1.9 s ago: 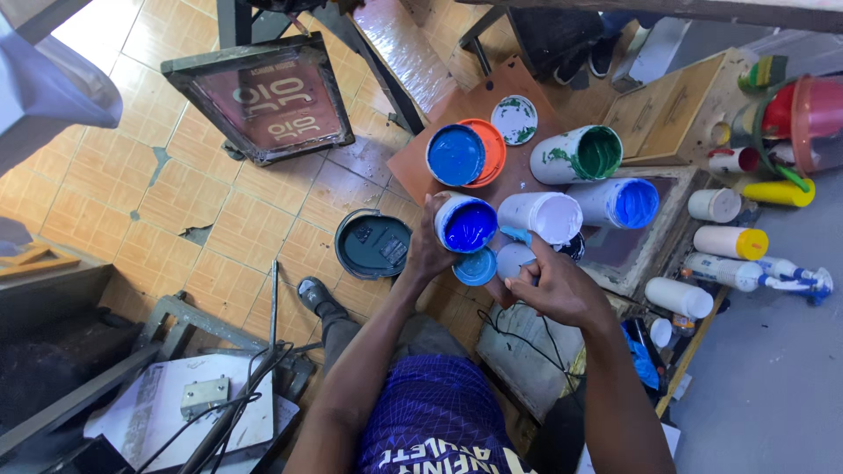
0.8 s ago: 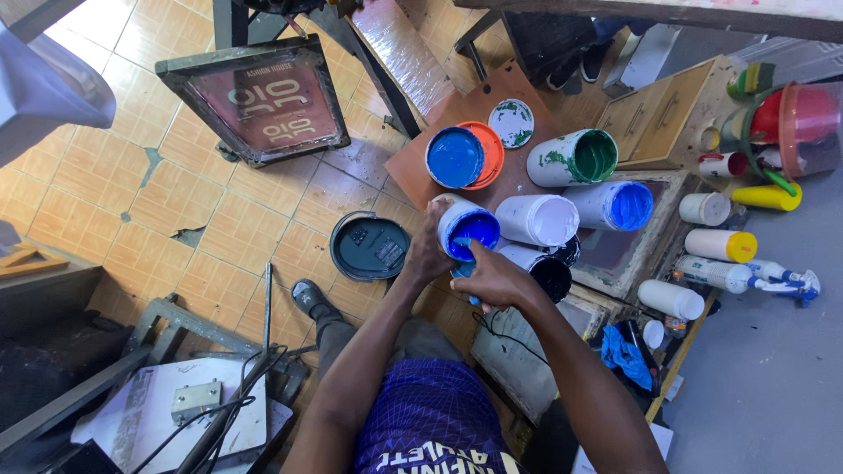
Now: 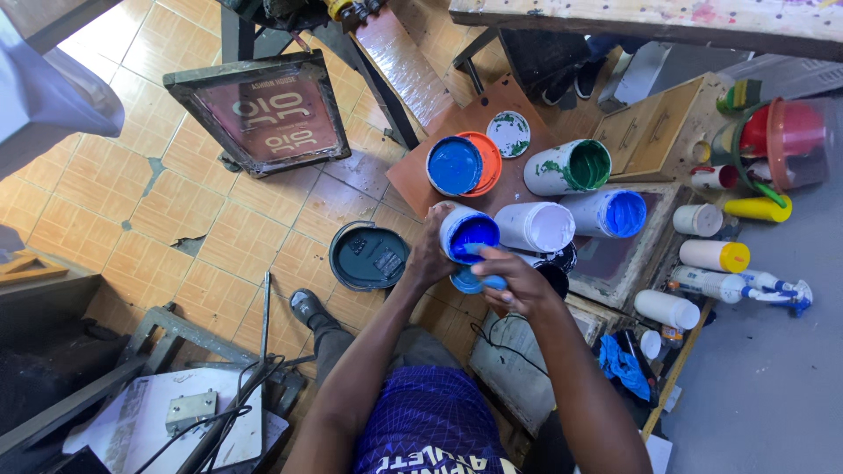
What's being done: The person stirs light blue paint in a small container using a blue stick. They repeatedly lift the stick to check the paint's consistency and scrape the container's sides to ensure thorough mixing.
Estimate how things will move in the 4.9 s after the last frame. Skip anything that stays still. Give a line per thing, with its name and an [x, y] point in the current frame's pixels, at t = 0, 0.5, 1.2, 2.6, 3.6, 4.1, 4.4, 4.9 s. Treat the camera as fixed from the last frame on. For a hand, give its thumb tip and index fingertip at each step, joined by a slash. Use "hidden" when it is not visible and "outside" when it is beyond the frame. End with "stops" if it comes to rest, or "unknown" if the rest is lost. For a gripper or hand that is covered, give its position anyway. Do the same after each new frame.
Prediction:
small container of light blue paint: [465, 280] [465, 280] [471, 274] [457, 287] [432, 294] [435, 304] [434, 308] [436, 317]
blue stirring stick: [485, 262] [510, 304] [512, 292] [476, 248] [467, 301] [440, 310] [436, 319] [435, 324]
left hand: [469, 254]/[442, 208] [468, 254]/[420, 200] [482, 300]/[452, 257] [469, 308]/[443, 263] [449, 310]/[418, 276] [441, 320]/[416, 277] [443, 326]/[416, 280] [447, 339]/[416, 284]
right hand: [477, 272]/[466, 252] [511, 323]/[492, 267] [510, 319]/[501, 264] [479, 281]/[477, 243] [473, 326]/[471, 321] [471, 338]/[451, 322] [463, 345]/[437, 323] [459, 349]/[440, 329]

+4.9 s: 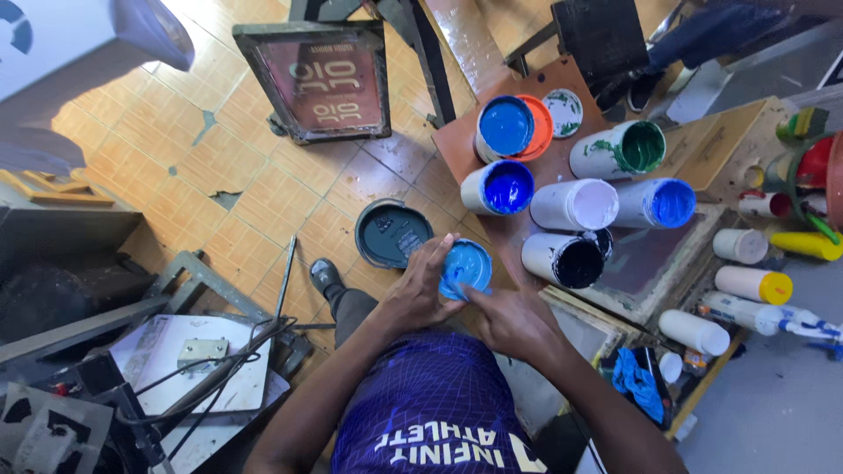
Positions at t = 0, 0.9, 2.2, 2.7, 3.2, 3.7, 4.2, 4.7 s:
small container of light blue paint: [465, 270] [462, 272] [459, 277] [457, 277] [458, 281] [440, 282] [435, 292] [435, 300]
blue stirring stick: [460, 286] [461, 291] [475, 280] [476, 289] [466, 293] [464, 282] [455, 296] [455, 321]
left hand: [470, 301]/[450, 237] [469, 303]/[448, 240] [471, 309]/[447, 239] [468, 310]/[445, 239] [462, 313]/[449, 243] [454, 313]/[424, 248] [441, 330]/[407, 240] [438, 342]/[419, 255]
right hand: [480, 313]/[463, 292] [477, 319]/[459, 293] [491, 307]/[481, 288] [497, 315]/[482, 295] [481, 322]/[465, 299] [481, 318]/[468, 288] [475, 329]/[472, 321] [477, 347]/[457, 314]

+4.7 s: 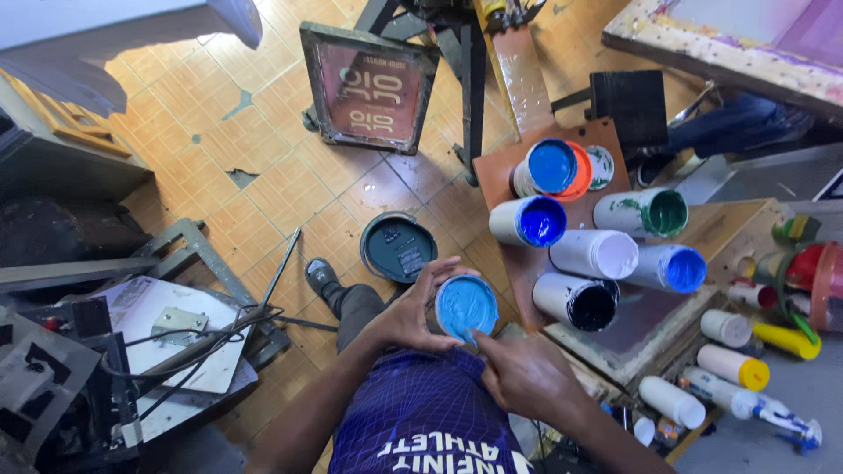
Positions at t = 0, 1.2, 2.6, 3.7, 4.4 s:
small container of light blue paint: [465, 308] [465, 302] [465, 305] [462, 302] [463, 282]
blue stirring stick: [470, 336] [479, 303] [482, 316] [473, 304] [488, 310]
left hand: [460, 349]/[457, 262] [459, 343]/[458, 263] [452, 340]/[459, 273] [444, 273]/[482, 273] [443, 252]/[480, 251]
right hand: [487, 366]/[473, 330] [496, 342]/[481, 304] [500, 361]/[480, 318] [459, 333]/[471, 301] [446, 347]/[464, 318]

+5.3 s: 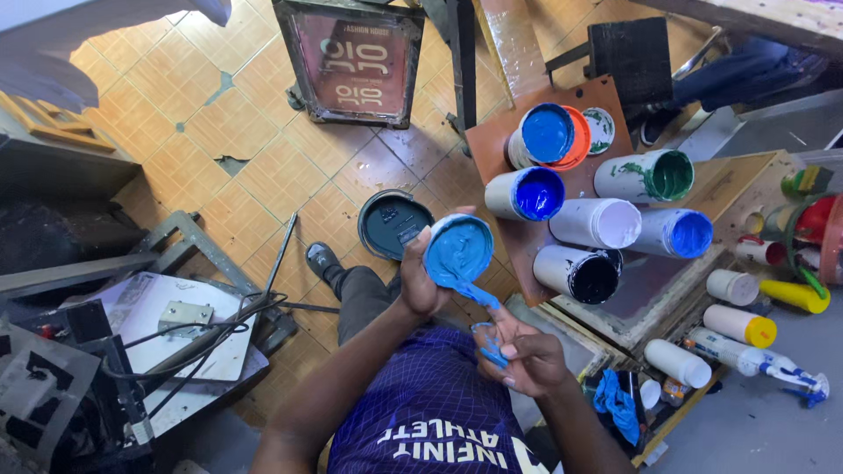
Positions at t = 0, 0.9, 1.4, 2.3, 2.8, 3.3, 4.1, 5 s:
small container of light blue paint: [458, 250] [456, 243] [462, 245] [453, 246] [458, 242] [469, 251] [447, 274] [360, 307]
blue stirring stick: [482, 302] [493, 305] [498, 295] [539, 223] [553, 220] [473, 264] [457, 276] [368, 324]
left hand: [425, 230]/[470, 212] [421, 218]/[469, 208] [432, 220]/[479, 211] [430, 222]/[466, 214] [433, 220]/[472, 208] [444, 221]/[489, 221] [423, 240]/[462, 237] [332, 276]/[378, 271]
right hand: [506, 354]/[468, 297] [492, 345]/[481, 287] [508, 348]/[481, 282] [534, 244]/[532, 219] [552, 236]/[533, 215] [459, 305]/[474, 270] [450, 305]/[451, 269] [360, 361]/[359, 326]

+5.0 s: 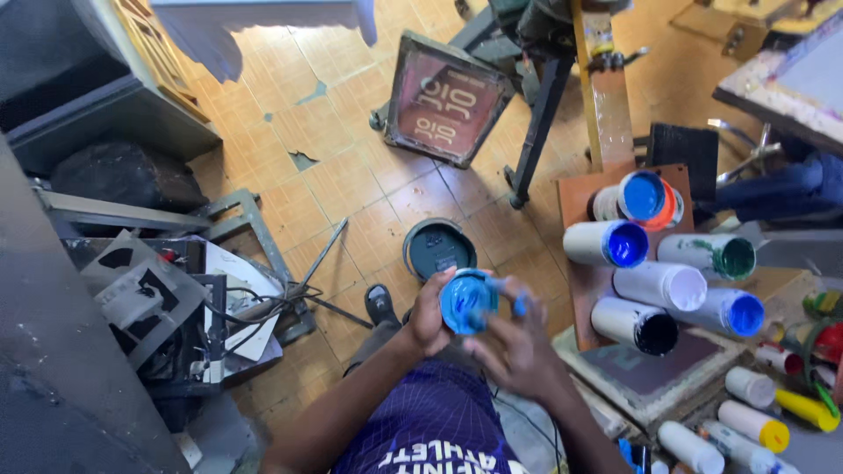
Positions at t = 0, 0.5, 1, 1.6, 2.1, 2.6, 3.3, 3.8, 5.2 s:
small container of light blue paint: [469, 302] [446, 307] [437, 309] [446, 321] [440, 304] [442, 311] [443, 305] [443, 306] [551, 264]
blue stirring stick: [481, 316] [456, 325] [446, 327] [449, 329] [455, 327] [454, 307] [447, 320] [451, 309] [576, 277]
left hand: [452, 268]/[491, 275] [429, 274]/[463, 279] [420, 273]/[455, 279] [436, 281]/[462, 296] [427, 286]/[458, 269] [426, 278]/[461, 279] [427, 270]/[466, 271] [430, 270]/[463, 277] [550, 228]/[575, 246]
right hand: [468, 347]/[469, 316] [450, 346]/[452, 318] [438, 349]/[443, 329] [447, 354]/[450, 328] [447, 364]/[447, 346] [450, 350]/[455, 332] [425, 349]/[434, 322] [450, 330]/[449, 308] [579, 292]/[573, 277]

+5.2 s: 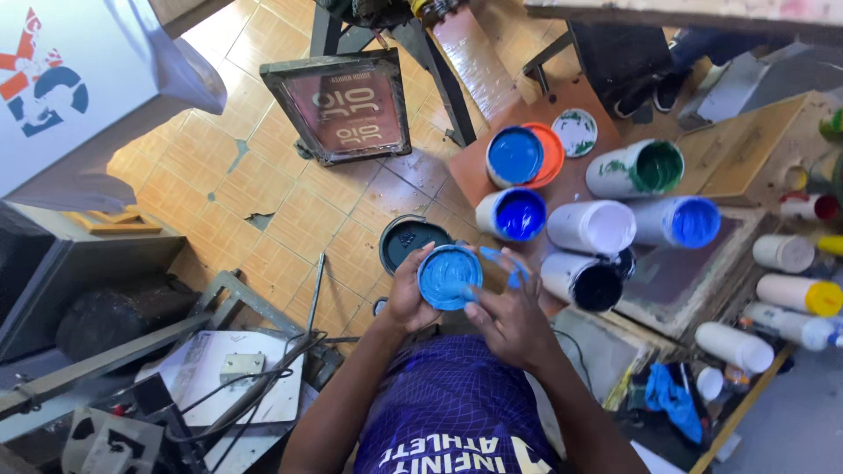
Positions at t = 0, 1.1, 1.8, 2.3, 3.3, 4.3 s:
small container of light blue paint: [449, 276] [405, 209] [406, 203] [411, 197] [395, 203] [382, 229]
blue stirring stick: [464, 291] [414, 221] [408, 208] [433, 193] [396, 201] [375, 239]
left hand: [432, 240]/[467, 246] [384, 168]/[417, 177] [390, 165]/[428, 178] [389, 169]/[423, 159] [372, 167]/[406, 173] [374, 185]/[393, 222]
right hand: [468, 308]/[463, 289] [389, 239]/[407, 217] [381, 253]/[399, 214] [430, 230]/[425, 202] [415, 238]/[391, 201] [372, 235]/[380, 250]

